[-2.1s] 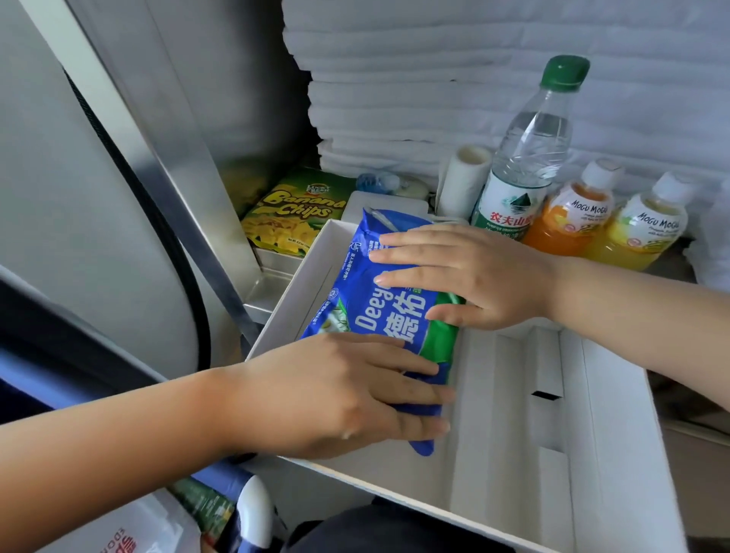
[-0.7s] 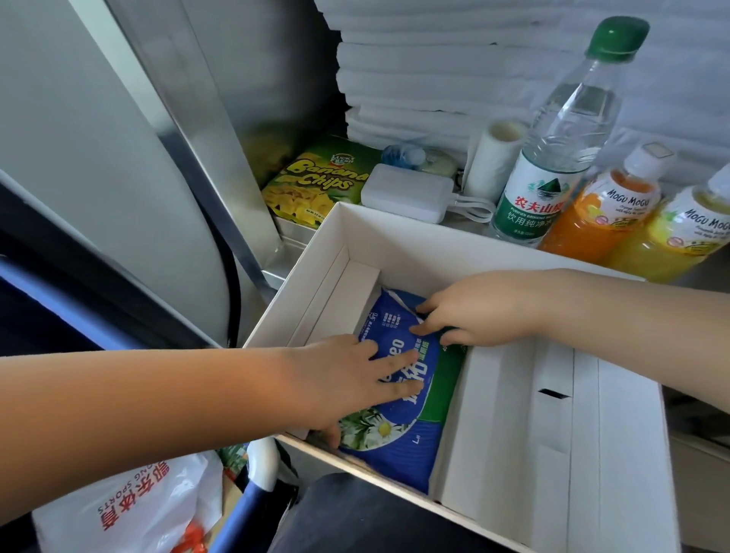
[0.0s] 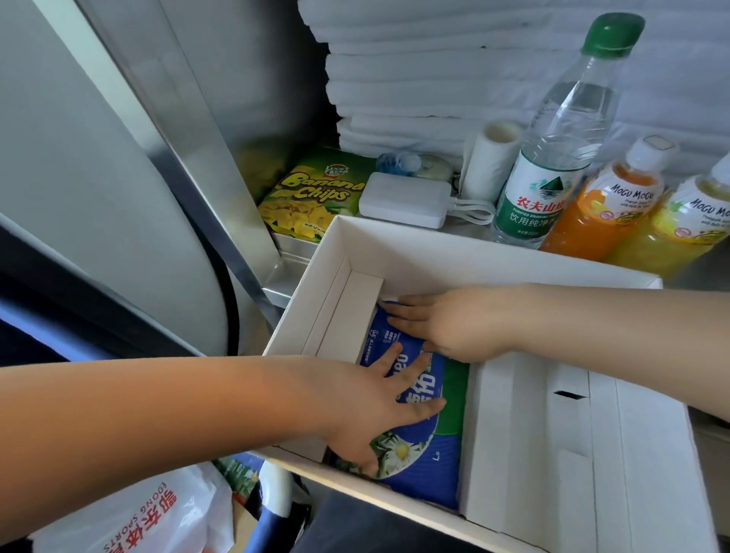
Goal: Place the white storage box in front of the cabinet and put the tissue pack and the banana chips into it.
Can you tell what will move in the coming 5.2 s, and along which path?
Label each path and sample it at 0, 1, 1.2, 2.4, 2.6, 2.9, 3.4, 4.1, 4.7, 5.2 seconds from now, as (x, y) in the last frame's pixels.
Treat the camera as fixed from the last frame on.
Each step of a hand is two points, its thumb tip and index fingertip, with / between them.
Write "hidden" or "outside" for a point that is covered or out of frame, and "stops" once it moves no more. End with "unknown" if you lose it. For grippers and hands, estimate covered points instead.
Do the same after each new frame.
blue Deeyeo tissue pack: (413, 399) (414, 392) (403, 394) (402, 375) stops
green banana chips bag: (316, 192) (316, 192) (316, 192) (316, 192) (316, 192) (316, 192) (319, 189) (317, 187) (323, 153) (353, 139)
left hand: (380, 457)/(446, 394) (370, 428)/(448, 403) (381, 406)/(440, 377) (386, 263)/(400, 238) (348, 200)/(363, 183) (329, 220)/(333, 186) (334, 248)/(341, 192) (325, 235)/(347, 185) (299, 192)/(324, 134) (330, 188)/(354, 137)
right hand: (421, 341)/(385, 310) (406, 327)/(380, 290) (449, 345)/(408, 311) (453, 280)/(440, 270) (433, 229)/(413, 212) (424, 234)/(395, 211) (422, 234)/(395, 213) (423, 238)/(396, 215) (418, 233)/(389, 208) (420, 215)/(404, 144)

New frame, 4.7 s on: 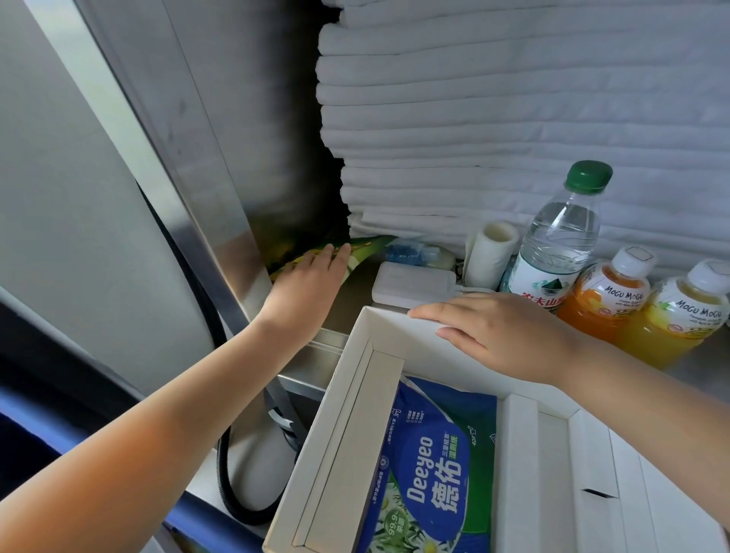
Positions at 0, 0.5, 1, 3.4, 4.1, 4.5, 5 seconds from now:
green banana chips bag: (340, 251) (374, 248) (399, 310) hidden (437, 491) stops
left hand: (317, 285)/(342, 235) (354, 290)/(375, 247) (424, 357)/(451, 337) unknown
right hand: (436, 330)/(407, 307) (441, 320)/(421, 256) (469, 309)/(439, 297) unknown

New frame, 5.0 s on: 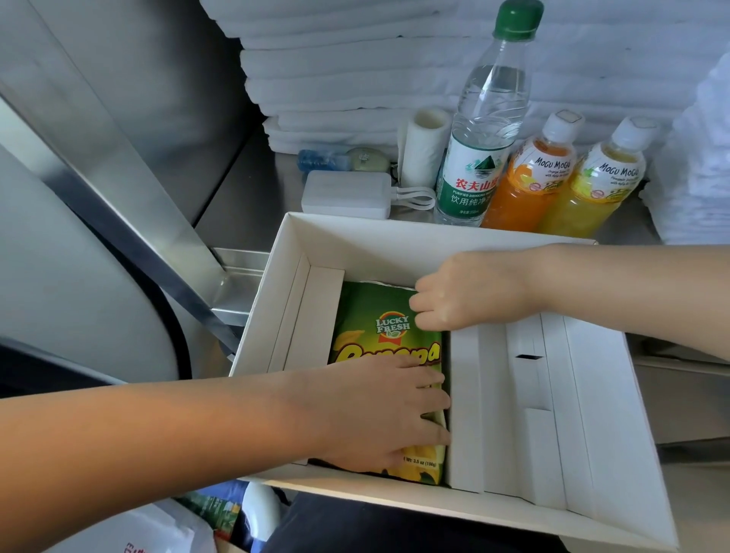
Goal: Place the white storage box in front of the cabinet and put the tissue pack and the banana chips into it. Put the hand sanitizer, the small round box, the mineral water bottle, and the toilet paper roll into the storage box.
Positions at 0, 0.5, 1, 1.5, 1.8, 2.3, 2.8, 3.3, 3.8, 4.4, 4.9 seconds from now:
left hand: (422, 447)/(464, 419) (422, 457)/(460, 420) (425, 457)/(467, 421) (398, 459)/(459, 425) (402, 457)/(455, 420) (399, 433)/(406, 323) (388, 428)/(396, 305) (383, 303)/(391, 264) (337, 181)/(340, 155) (321, 165)/(349, 152) (294, 164)/(320, 149)
right hand: (445, 300)/(438, 312) (439, 295)/(421, 304) (451, 293)/(438, 303) (451, 293)/(446, 303) (437, 324)/(453, 316) (424, 377)/(390, 315) (421, 370)/(393, 303) (416, 277)/(409, 273) (415, 238)/(382, 216) (405, 230)/(384, 218) (404, 231)/(382, 217)

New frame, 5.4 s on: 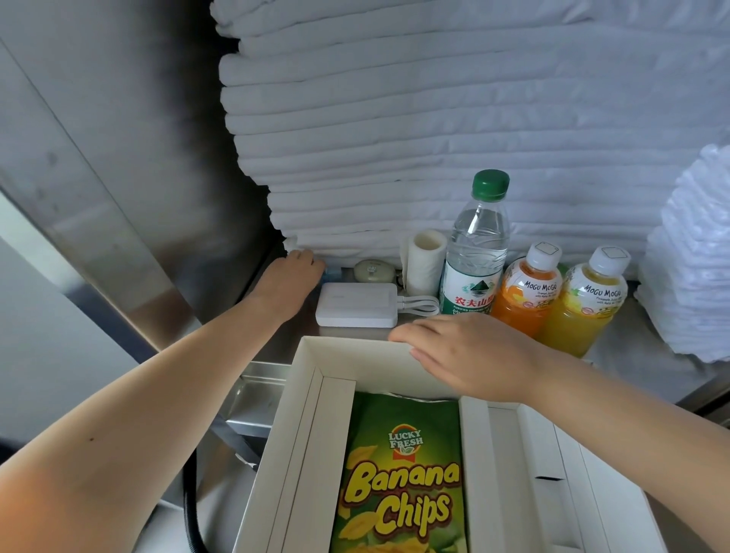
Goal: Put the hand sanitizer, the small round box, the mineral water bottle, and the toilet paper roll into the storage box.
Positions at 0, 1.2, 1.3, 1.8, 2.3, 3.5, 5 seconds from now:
small blue hand sanitizer bottle: (330, 271) (425, 407) (433, 414) (476, 464) outside stops
small pale green round case with clip: (374, 271) (374, 271) (374, 271) (374, 271) (374, 271) (374, 271) (313, 280)
left hand: (297, 284)/(317, 262) (432, 441)/(421, 377) (448, 456)/(432, 379) (476, 509)/(474, 446) outside/(519, 525) (352, 268)/(369, 254) (302, 290)/(297, 283)
right hand: (407, 351)/(388, 338) (465, 405)/(447, 382) (476, 406)/(456, 385) (497, 431)/(474, 423) (507, 447)/(496, 455) (423, 324)/(413, 327) (422, 326)/(414, 334)

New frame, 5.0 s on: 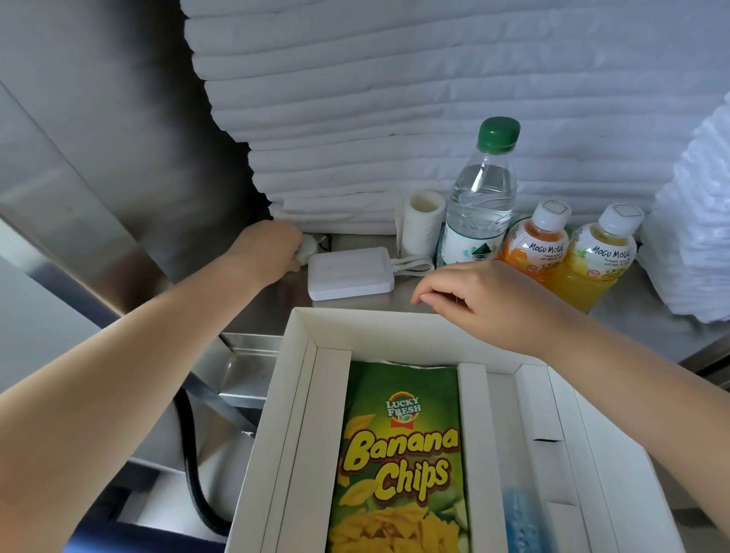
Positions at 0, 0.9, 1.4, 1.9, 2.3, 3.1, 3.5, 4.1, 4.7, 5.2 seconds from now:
small pale green round case with clip: (303, 247) (401, 334) (473, 435) (522, 444) (522, 448) (519, 454) (520, 455) (518, 449) (511, 456) (511, 456)
left hand: (292, 259)/(286, 252) (394, 365)/(382, 302) (497, 481)/(486, 373) (540, 474)/(524, 397) (547, 474)/(514, 399) (507, 489)/(526, 401) (502, 520)/(532, 425) (487, 481)/(513, 396) (392, 335)/(392, 292) (382, 311)/(382, 306)
right hand: (422, 294)/(413, 302) (429, 332)/(408, 297) (499, 408)/(487, 398) (556, 378)/(556, 383) (524, 373)/(533, 381) (554, 374)/(500, 375) (536, 382)/(498, 385) (499, 385)/(475, 380) (442, 303)/(470, 318) (438, 306)/(464, 312)

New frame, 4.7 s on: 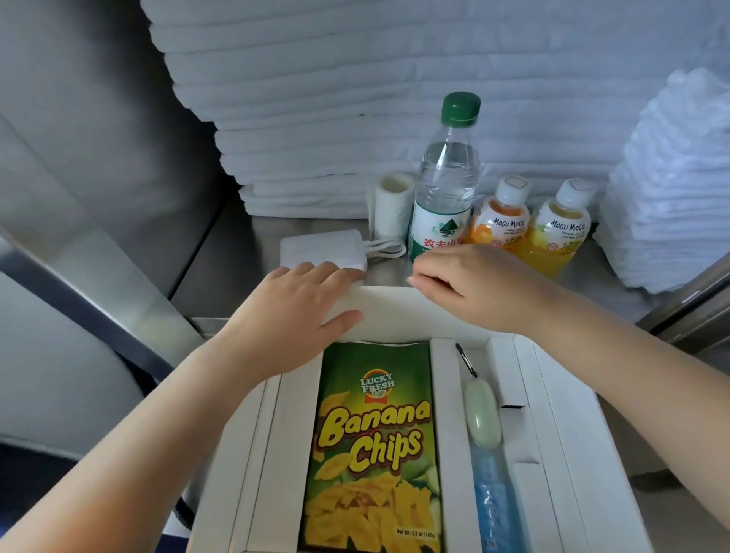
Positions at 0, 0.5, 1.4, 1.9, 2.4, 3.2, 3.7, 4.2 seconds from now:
mineral water bottle with green cap: (446, 186) (446, 186) (441, 202) (422, 201) (423, 183) (370, 466) (359, 505) (356, 505)
left hand: (362, 308)/(363, 268) (353, 287)/(354, 284) (364, 258)/(377, 270) (387, 265)/(385, 213) (407, 251)/(386, 156) (339, 504)/(386, 412) (337, 528)/(374, 468) (335, 514)/(374, 445)
right hand: (411, 275)/(438, 290) (407, 278)/(432, 284) (460, 139)/(444, 96) (428, 133)/(413, 93) (494, 96)/(515, 15) (493, 516)/(452, 438) (489, 507)/(448, 483) (445, 410)/(434, 407)

